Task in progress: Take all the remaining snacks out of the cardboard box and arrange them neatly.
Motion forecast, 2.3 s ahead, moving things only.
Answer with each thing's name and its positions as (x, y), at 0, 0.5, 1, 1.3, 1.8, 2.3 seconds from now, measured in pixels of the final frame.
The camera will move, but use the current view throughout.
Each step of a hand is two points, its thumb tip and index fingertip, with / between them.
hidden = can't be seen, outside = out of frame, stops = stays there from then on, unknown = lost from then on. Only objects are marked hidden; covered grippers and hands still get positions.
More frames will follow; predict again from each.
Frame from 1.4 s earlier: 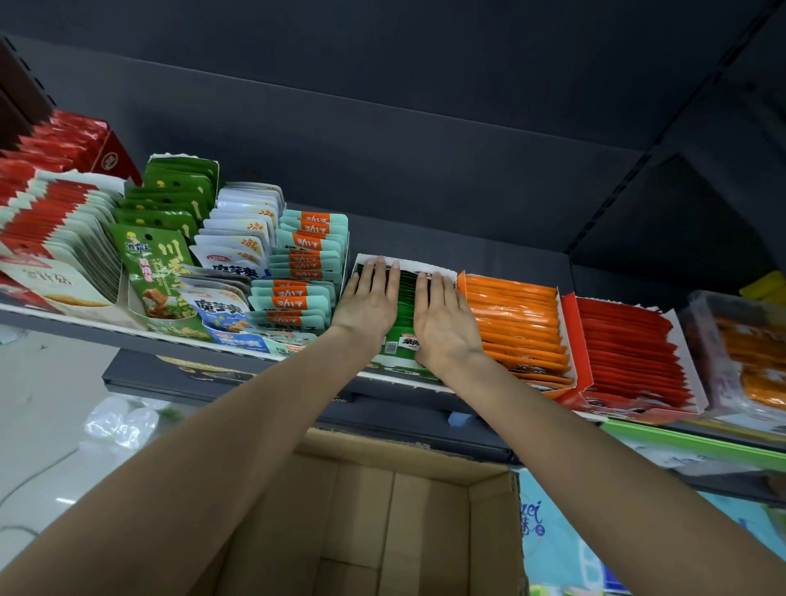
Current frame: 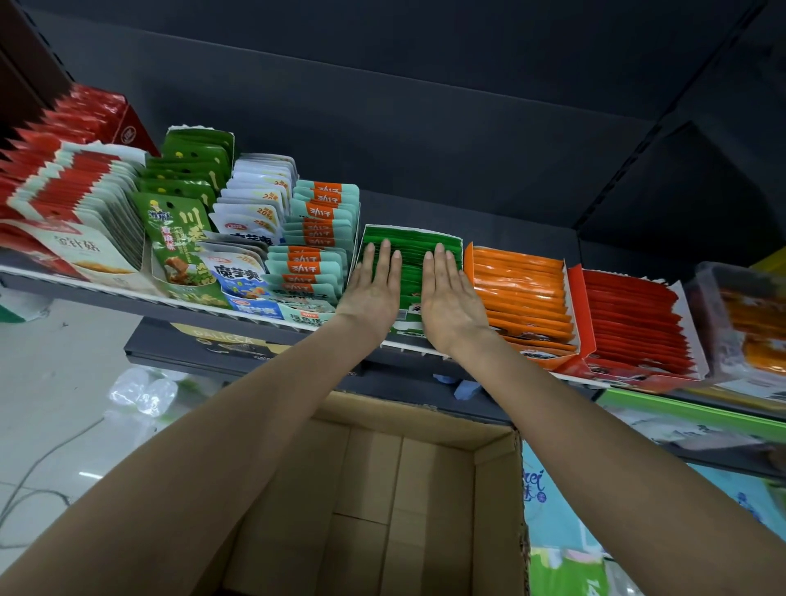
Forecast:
left hand: (373, 297)/(394, 243) (373, 299)/(399, 247) (358, 330)/(385, 316) (358, 335)/(378, 326) (372, 332)/(387, 267) (394, 304)/(391, 244)
right hand: (433, 299)/(436, 245) (445, 316)/(430, 257) (426, 336)/(420, 329) (417, 350)/(423, 343) (418, 346)/(418, 333) (444, 312)/(442, 260)

